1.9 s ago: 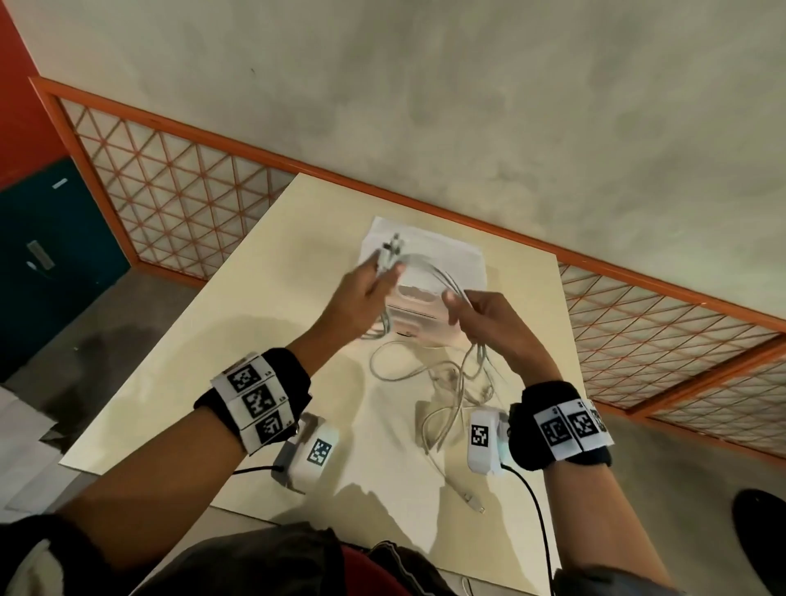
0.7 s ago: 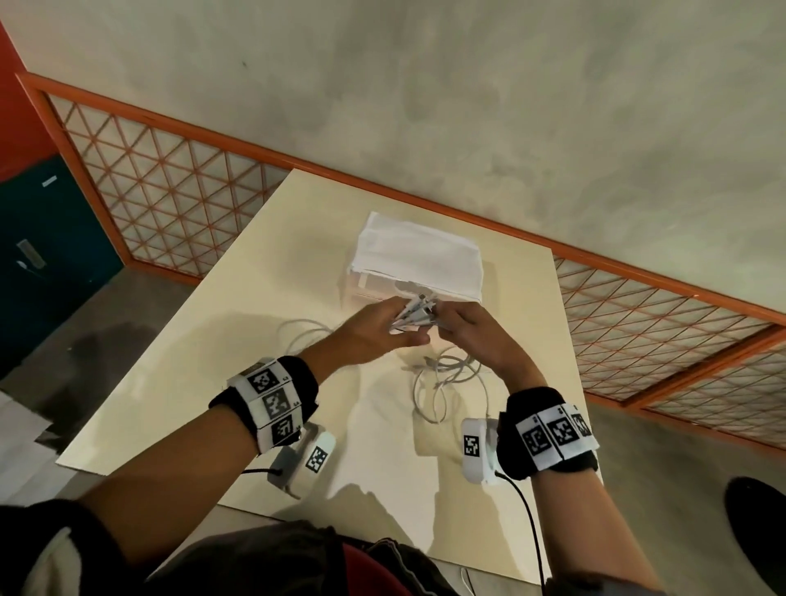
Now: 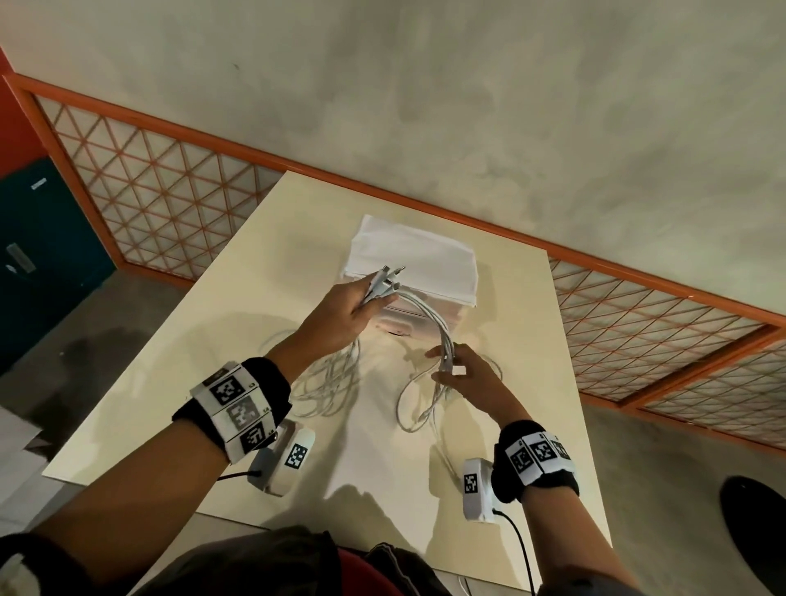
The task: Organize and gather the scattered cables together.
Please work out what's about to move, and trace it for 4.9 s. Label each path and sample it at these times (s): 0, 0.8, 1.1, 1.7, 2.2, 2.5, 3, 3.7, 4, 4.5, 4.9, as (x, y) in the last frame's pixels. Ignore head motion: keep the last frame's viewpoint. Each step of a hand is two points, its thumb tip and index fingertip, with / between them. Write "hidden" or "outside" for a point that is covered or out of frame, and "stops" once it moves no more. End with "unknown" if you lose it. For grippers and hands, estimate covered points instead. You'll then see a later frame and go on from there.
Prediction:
bundle of white cables: (405, 299) (365, 276) (378, 342) (375, 364) (378, 355) (369, 334) (357, 324) (371, 362) (373, 364) (373, 355) (387, 335)
single white cable: (430, 396) (447, 393) (445, 391) (442, 392) hidden hidden hidden hidden hidden hidden hidden
left hand: (391, 292)/(394, 271) (364, 254)/(366, 245) (375, 329)/(376, 312) (382, 368)/(374, 344) (400, 322)/(406, 330) (383, 278)/(382, 306) (339, 222)/(339, 256) (351, 390)/(338, 353) (354, 369)/(332, 355) (353, 347)/(330, 339) (360, 323)/(336, 322)
right hand: (433, 377)/(429, 358) (463, 411)/(478, 398) (434, 428)/(444, 418) (436, 335)/(438, 334) (393, 294)/(404, 292) (345, 359)/(361, 314) (345, 368)/(359, 379) (364, 393)/(371, 379) (397, 356)/(383, 380) (418, 359)/(405, 360) (438, 393)/(421, 376)

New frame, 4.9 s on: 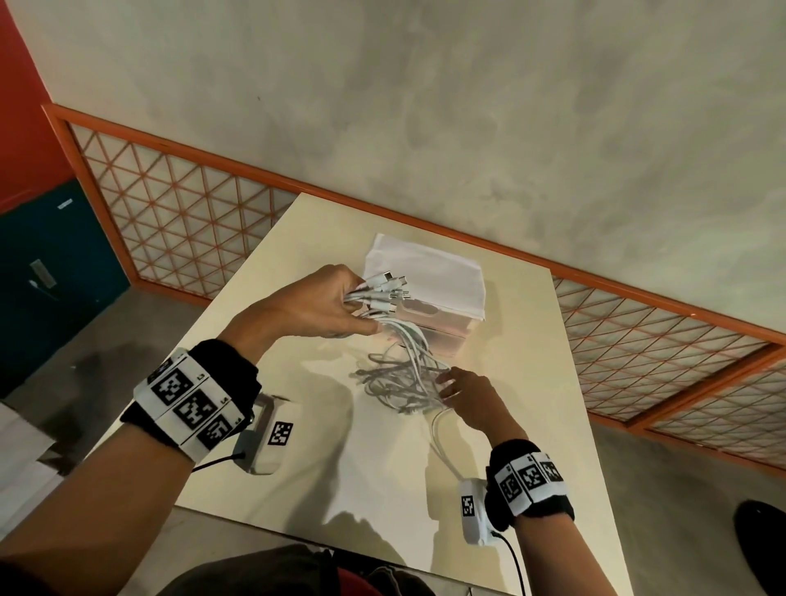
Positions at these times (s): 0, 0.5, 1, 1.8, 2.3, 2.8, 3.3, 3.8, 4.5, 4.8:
bundle of white cables: (403, 344) (396, 321) (389, 330) (407, 362) (415, 295) (401, 313) (427, 373) (414, 350) (398, 337) (400, 335)
left hand: (381, 330)/(359, 328) (386, 324)/(353, 326) (325, 323)/(318, 306) (416, 369)/(419, 343) (406, 274)/(397, 275) (347, 328)/(330, 317) (422, 400)/(430, 338) (406, 335)/(409, 303) (385, 314)/(384, 296) (393, 314)/(391, 294)
right hand: (449, 403)/(433, 385) (398, 367)/(413, 393) (435, 368)/(447, 376) (427, 323)/(423, 358) (427, 380)/(445, 393) (454, 390)/(469, 392) (420, 376)/(421, 378) (452, 350)/(444, 353) (455, 346)/(473, 330) (430, 327)/(432, 339)

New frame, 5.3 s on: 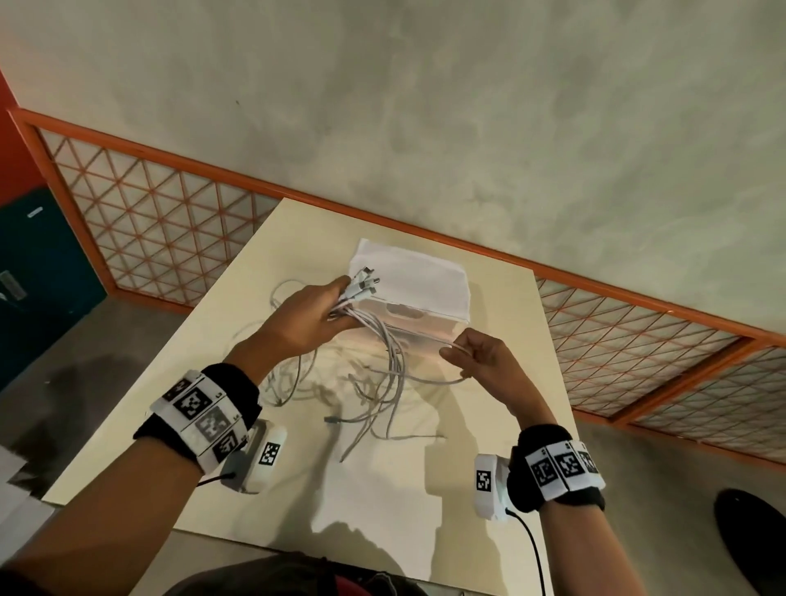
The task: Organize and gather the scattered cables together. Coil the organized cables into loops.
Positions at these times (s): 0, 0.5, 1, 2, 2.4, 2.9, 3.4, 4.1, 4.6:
bundle of white cables: (378, 338) (382, 336) (381, 334) (381, 369) (392, 382) (401, 368) (410, 383) (419, 393) (431, 384)
left hand: (366, 321)/(355, 295) (367, 319)/(357, 299) (370, 319)/(367, 297) (414, 295)/(376, 309) (414, 272)/(396, 304) (372, 268)/(378, 296) (347, 249)/(348, 281) (331, 261)/(354, 306) (417, 321)/(388, 364)
right hand: (443, 350)/(460, 363) (484, 347)/(476, 345) (475, 358)/(473, 357) (477, 377)/(472, 343) (358, 366)/(354, 377) (387, 346)/(403, 370) (399, 353)/(401, 384) (393, 354)/(405, 382) (415, 333)/(431, 362)

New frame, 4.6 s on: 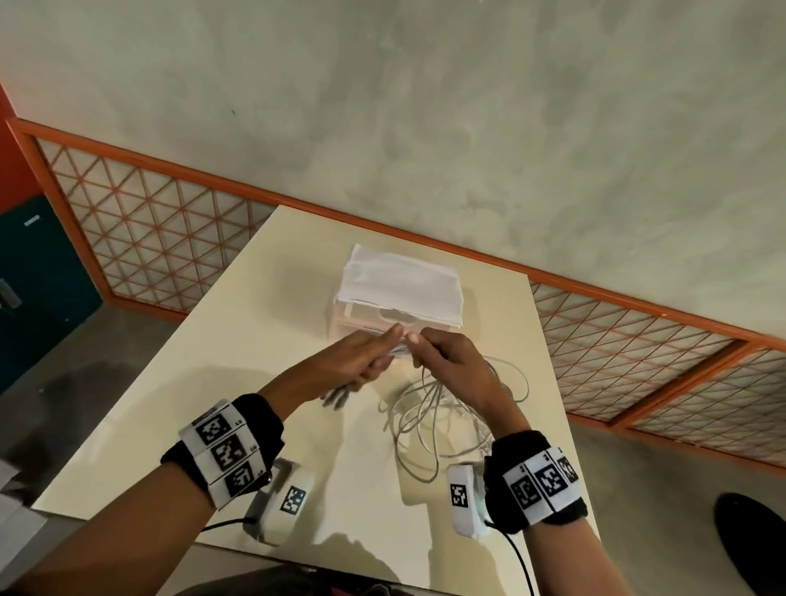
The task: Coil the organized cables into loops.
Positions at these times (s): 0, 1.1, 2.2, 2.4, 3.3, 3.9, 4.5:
bundle of white cables: (420, 387) (384, 325) (387, 312) (387, 313) (400, 337) (361, 305) (352, 316)
left hand: (406, 325)/(377, 368) (380, 251)/(351, 287) (395, 284)/(397, 315) (399, 287)/(393, 318) (424, 312)/(413, 347) (359, 260)/(369, 287) (334, 234)/(345, 263)
right hand: (405, 337)/(420, 365) (402, 370)/(407, 343) (408, 282)/(388, 325) (401, 287)/(381, 335) (428, 251)/(411, 292) (363, 331)/(361, 358) (386, 376)/(411, 413)

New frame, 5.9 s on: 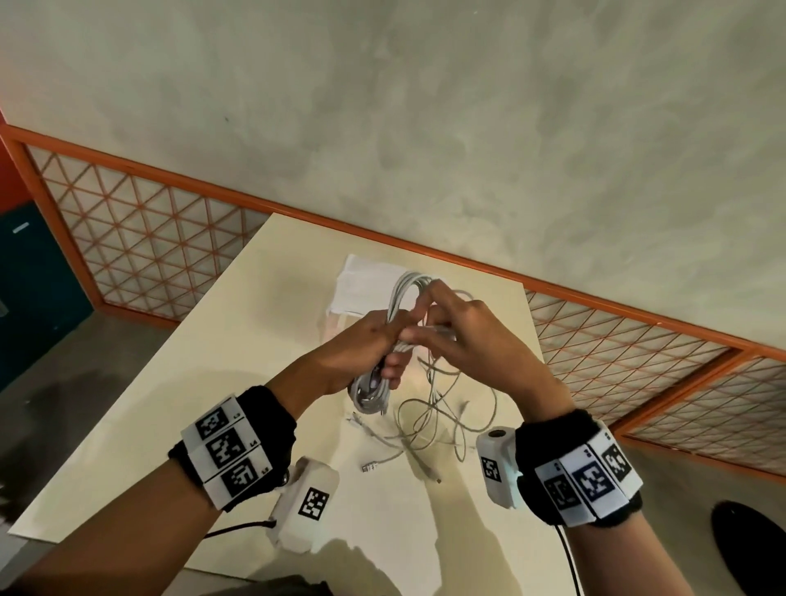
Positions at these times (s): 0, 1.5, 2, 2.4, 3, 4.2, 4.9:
bundle of white cables: (395, 347) (397, 353) (382, 325) (386, 330) (357, 311) (328, 312) (366, 318)
left hand: (419, 308)/(402, 344) (424, 346)/(407, 380) (409, 302)/(388, 335) (406, 296)/(410, 328) (367, 275)/(379, 304) (316, 239)/(327, 267) (392, 275)/(383, 308)
right hand: (399, 333)/(419, 323) (415, 294)/(438, 318) (425, 296)/(420, 339) (413, 296)/(387, 327) (380, 327)/(372, 325) (385, 394)/(359, 358) (387, 347)/(399, 338)

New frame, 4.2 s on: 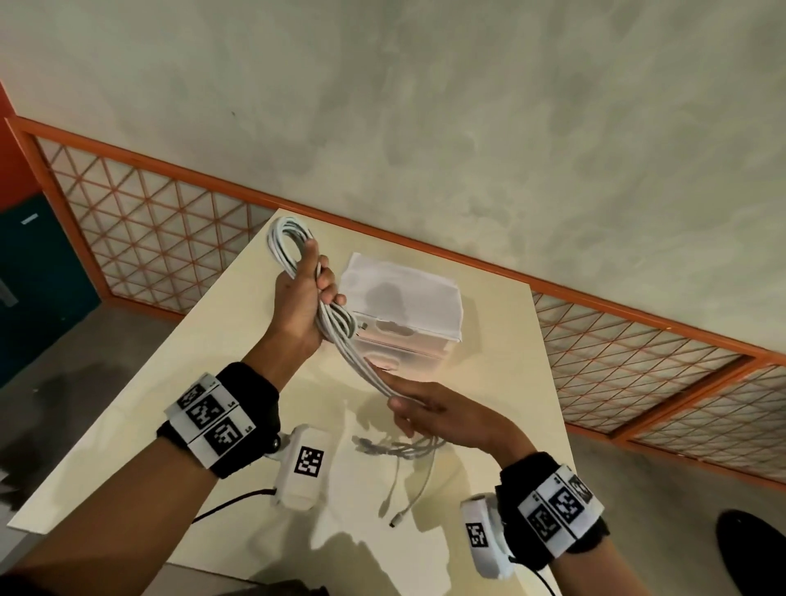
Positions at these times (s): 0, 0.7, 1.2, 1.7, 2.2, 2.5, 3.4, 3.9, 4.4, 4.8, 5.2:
bundle of white cables: (329, 313) (367, 321) (366, 331) (366, 344) (380, 362) (376, 370) (362, 357) (355, 349) (335, 346) (344, 345) (352, 370)
left hand: (318, 238)/(329, 267) (395, 277)/(385, 311) (399, 299)/(395, 342) (407, 323)/(380, 358) (416, 346)/(392, 372) (421, 352)/(390, 380) (408, 359)/(378, 364) (400, 362)/(376, 361) (382, 361)/(346, 348) (389, 339)/(363, 356) (386, 333)/(369, 372)
right hand: (386, 399)/(359, 362) (388, 352)/(401, 342) (376, 352)/(396, 321) (391, 370)/(407, 359) (415, 344)/(441, 383) (424, 373)/(430, 396) (425, 366)/(423, 363) (416, 394)/(401, 402) (393, 413)/(401, 365) (384, 363)/(379, 365) (384, 326)/(383, 361)

